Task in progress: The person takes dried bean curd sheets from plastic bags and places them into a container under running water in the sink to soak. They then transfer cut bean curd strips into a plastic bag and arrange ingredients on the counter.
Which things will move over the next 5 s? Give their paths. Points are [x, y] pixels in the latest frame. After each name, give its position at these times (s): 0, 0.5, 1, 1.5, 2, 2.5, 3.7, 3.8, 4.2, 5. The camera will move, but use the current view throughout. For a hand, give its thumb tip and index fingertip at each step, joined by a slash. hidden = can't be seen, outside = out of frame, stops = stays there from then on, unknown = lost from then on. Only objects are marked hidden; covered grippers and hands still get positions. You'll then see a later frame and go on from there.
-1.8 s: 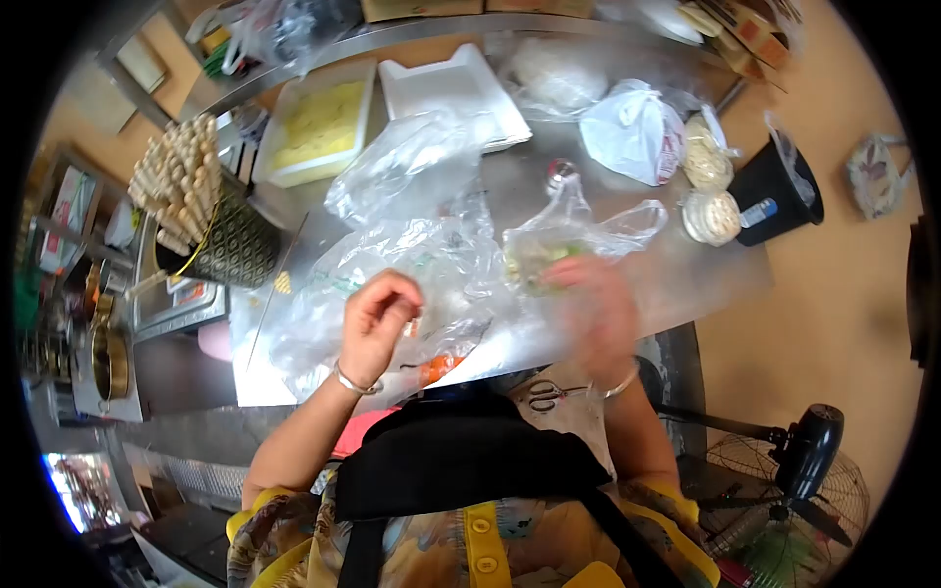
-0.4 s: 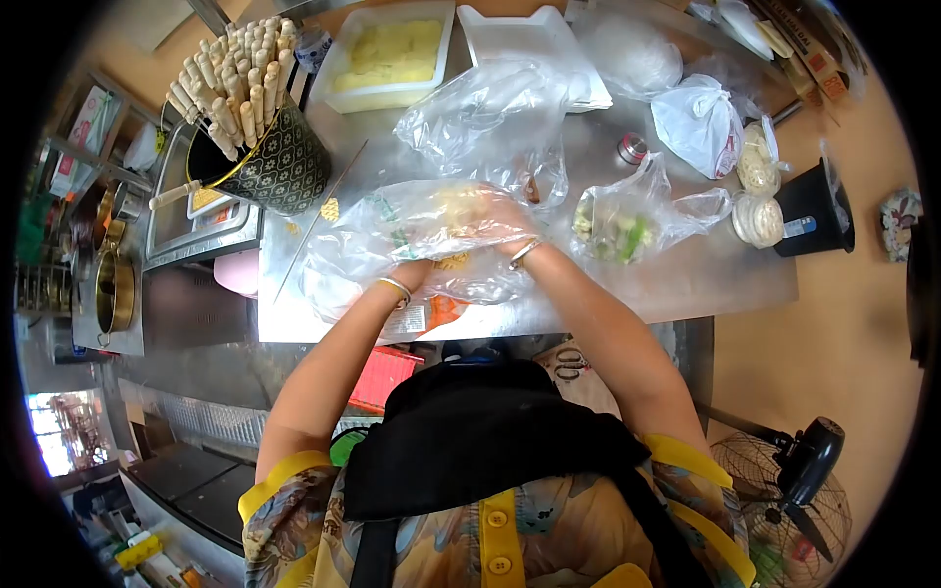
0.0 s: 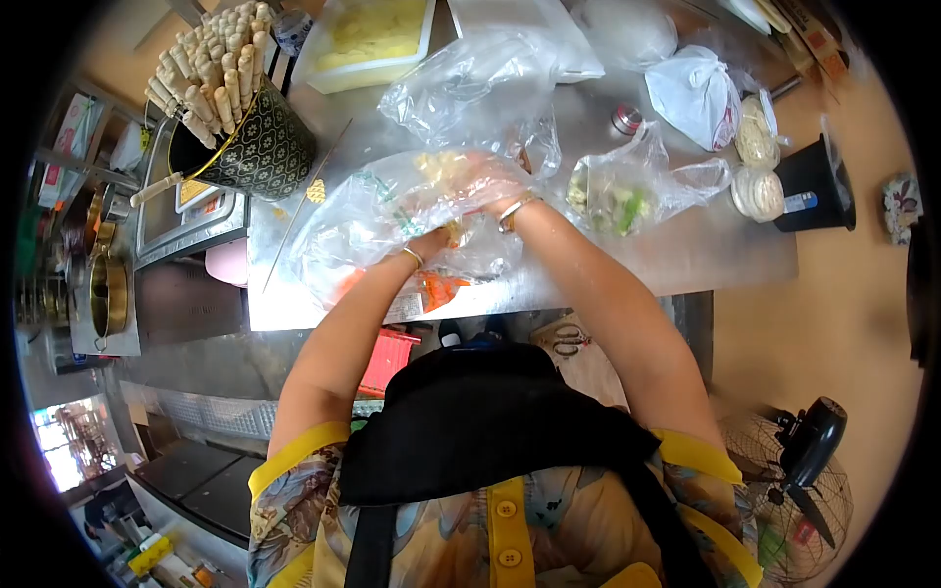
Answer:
large clear plastic bag with orange print: [404, 232] [405, 232] [413, 237] [402, 230] [408, 233] [374, 239] [444, 247] stops
broken lattice bean curd sheet: [441, 168] [441, 165] [447, 173] [440, 181] [447, 186] [460, 313] [622, 225] [619, 244] [660, 241] [638, 192]
handful of dried bean curd scraps: [453, 232] [447, 232] [443, 233] [439, 234] hidden hidden [712, 175] [697, 182] [623, 203] [635, 182]
left hand: [455, 240]/[448, 212] [447, 239]/[445, 217] [459, 220]/[455, 205] [427, 218]/[425, 205] [446, 220]/[441, 211] [420, 216]/[426, 211] [706, 164]/[713, 168] [696, 168]/[699, 172] [625, 189]/[627, 189] [620, 185]/[631, 157]
right hand: [435, 190]/[441, 166] [448, 203]/[452, 182] [445, 193]/[441, 177] [443, 203]/[441, 183] [430, 209]/[436, 193] [475, 309]/[452, 288] [651, 240]/[644, 231] [649, 260]/[642, 252] [668, 255]/[668, 236] [657, 206]/[666, 178]

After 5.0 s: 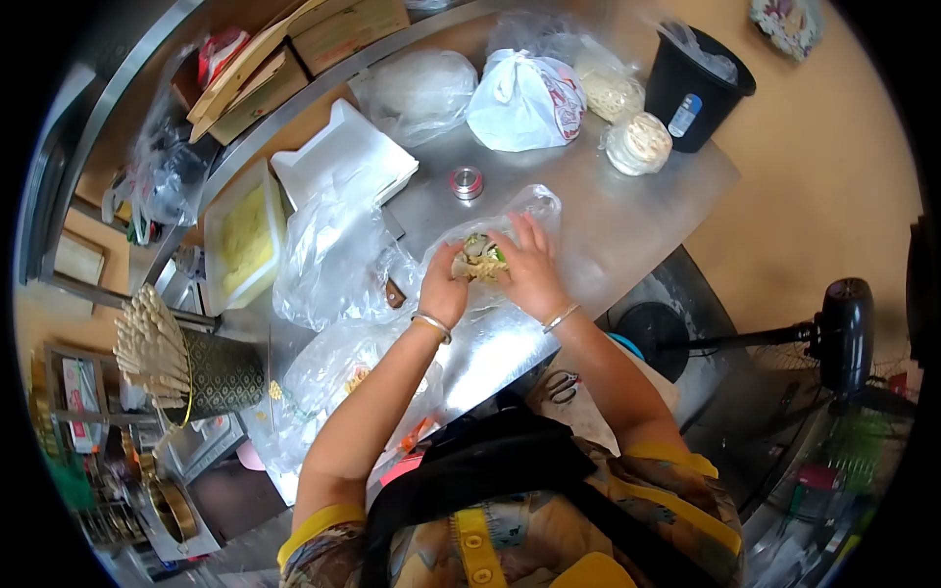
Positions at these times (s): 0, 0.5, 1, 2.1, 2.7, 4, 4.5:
large clear plastic bag with orange print: [353, 394] [353, 394] [353, 394] [353, 394] [345, 423] outside outside
small clear bag of vegetable scraps: [488, 253] [465, 266] [469, 260] [479, 254] [460, 240] hidden hidden
broken lattice bean curd sheet: [485, 265] [466, 258] [466, 258] hidden hidden hidden hidden
left hand: [460, 275]/[456, 241] [234, 397]/[231, 381] [275, 386]/[273, 385] [317, 501]/[303, 464] [254, 480]/[247, 471] outside outside
right hand: [503, 269]/[492, 239] [550, 216]/[561, 191] [516, 220]/[519, 215] [502, 214]/[503, 202] [447, 326]/[416, 273] outside outside

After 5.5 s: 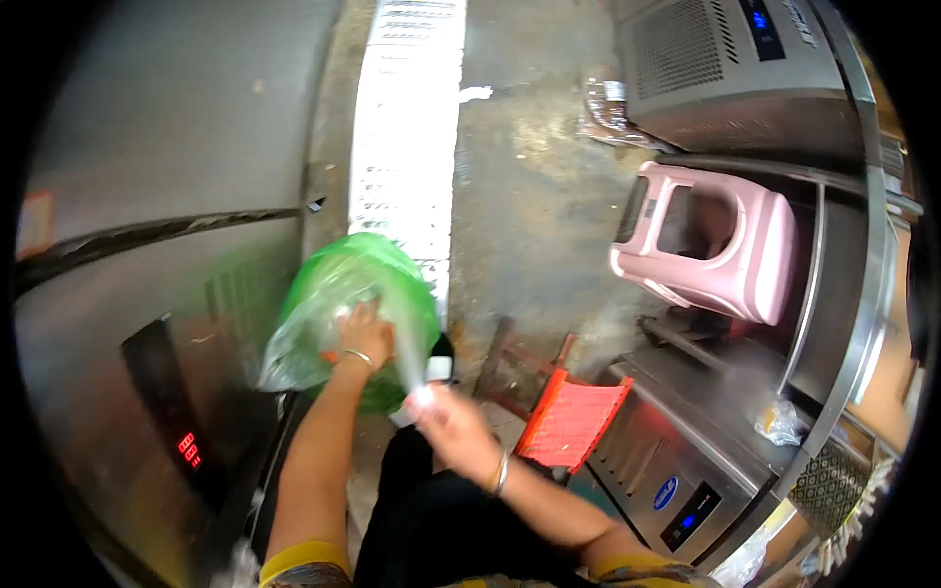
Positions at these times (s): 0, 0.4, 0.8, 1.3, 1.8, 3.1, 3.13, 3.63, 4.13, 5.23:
large clear plastic bag with orange print: [346, 323] [360, 316] [380, 391] [380, 391] [380, 391] [380, 391] [380, 391] [380, 391] hidden hidden
translucent bin liner: [341, 323] [361, 330] [364, 387] [364, 387] [364, 387] [364, 387] [364, 387] [364, 387] hidden hidden
left hand: [389, 341]/[382, 327] [372, 316]/[368, 300] [380, 472]/[371, 467] [525, 423]/[526, 403] [824, 305]/[823, 297] [843, 278]/[835, 273] [845, 285]/[837, 280] [824, 347]/[818, 345] [831, 444]/[827, 444] unknown
right hand: [419, 407]/[418, 396] [405, 460]/[412, 422] [598, 559]/[598, 543] [717, 578]/[720, 571] [861, 464]/[862, 456] [873, 421]/[869, 415] [868, 439]/[864, 433] outside outside unknown

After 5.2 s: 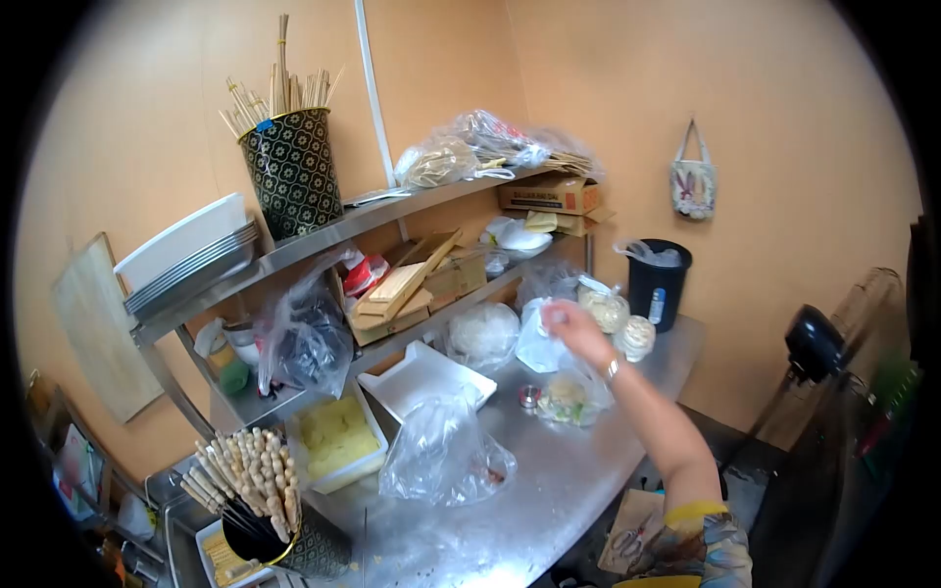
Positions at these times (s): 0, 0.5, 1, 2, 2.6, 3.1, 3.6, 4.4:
clear bag of dried bean curd strips: [437, 162] [438, 143] [440, 123] hidden hidden hidden outside outside

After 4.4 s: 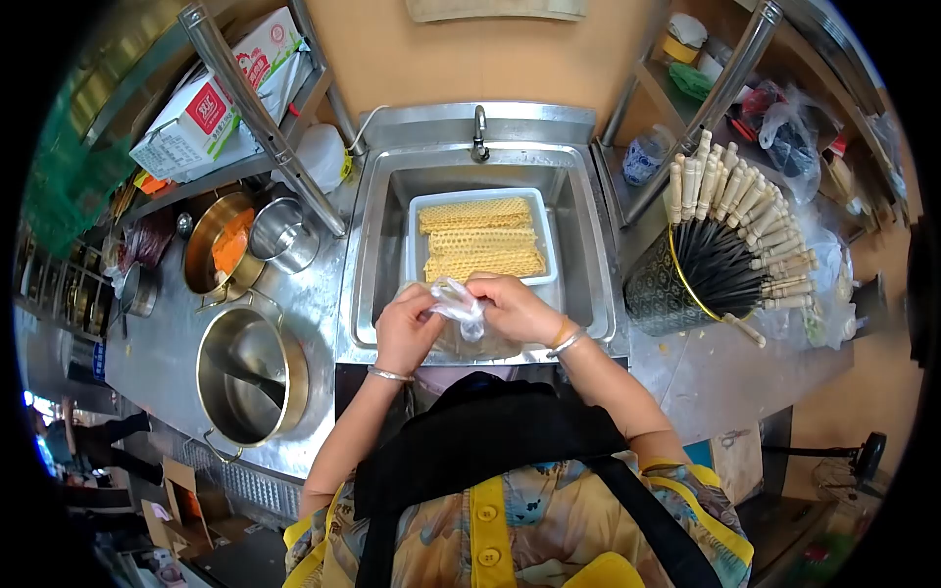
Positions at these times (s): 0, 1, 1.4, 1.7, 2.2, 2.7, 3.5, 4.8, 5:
clear bag of dried bean curd strips: [470, 320] [471, 329] [454, 337] [464, 340] [454, 327] [442, 318] [472, 257] [495, 263] [487, 268]
handful of flat bean curd strips: hidden hidden hidden [423, 349] [432, 348] [441, 347] [482, 201] [479, 233] [479, 233]
left hand: [429, 309]/[434, 302] [377, 299]/[392, 307] [362, 313]/[375, 328] [398, 365]/[392, 340] [388, 373]/[387, 360] [359, 318]/[358, 310] [388, 273]/[385, 271] [409, 279]/[408, 273] [403, 290]/[399, 286]
right hand: [489, 302]/[479, 298] [540, 367]/[515, 363] [473, 343]/[469, 338] [443, 350]/[442, 335] [416, 371]/[411, 348] [448, 349]/[429, 334] [485, 203]/[484, 187] [532, 256]/[531, 250] [538, 244]/[541, 243]

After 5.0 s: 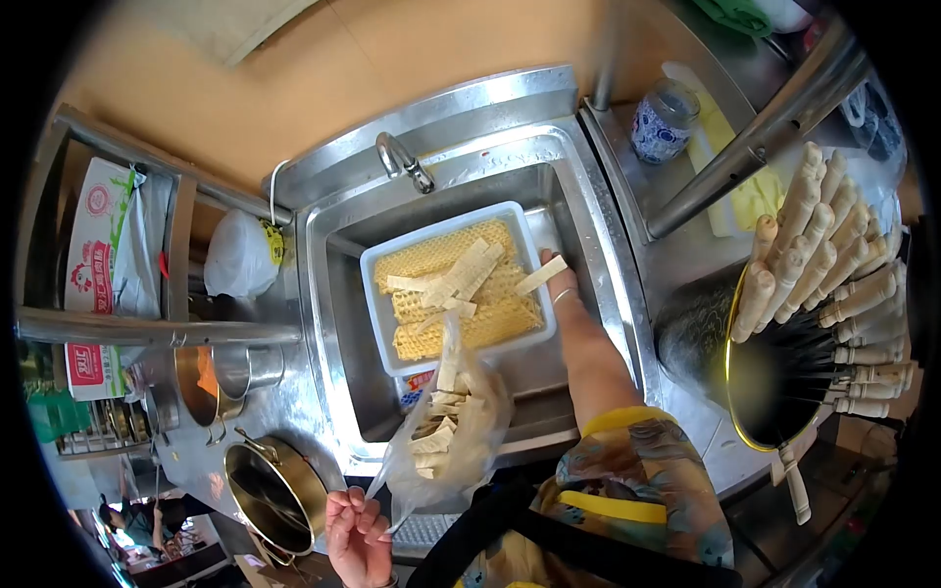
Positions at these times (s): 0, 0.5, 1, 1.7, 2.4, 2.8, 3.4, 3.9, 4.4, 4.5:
clear bag of dried bean curd strips: [448, 419] [420, 451] [407, 442] [405, 435] [367, 493] [339, 529] [346, 566] [333, 576] stops
handful of flat bean curd strips: [459, 276] [459, 276] [456, 285] [446, 288] [408, 345] stops
handful of flat bean curd strips: hidden hidden hidden hidden hidden hidden [400, 507] [402, 498] [412, 489] [410, 486]
left hand: [346, 509]/[343, 497] [336, 514]/[336, 509] [336, 509]/[335, 505] [336, 504]/[333, 500] [351, 530]/[359, 510] [343, 581]/[345, 562] outside outside/[293, 573] outside/[285, 556] outside/[284, 557]
right hand: [539, 263]/[543, 257] [535, 263]/[531, 243] [492, 282]/[492, 251] [469, 299]/[459, 269] [389, 481]/[399, 476] [401, 487]/[397, 480] [404, 505]/[396, 499] [410, 500]/[379, 498] [424, 503]/[384, 493] [424, 502]/[384, 493]

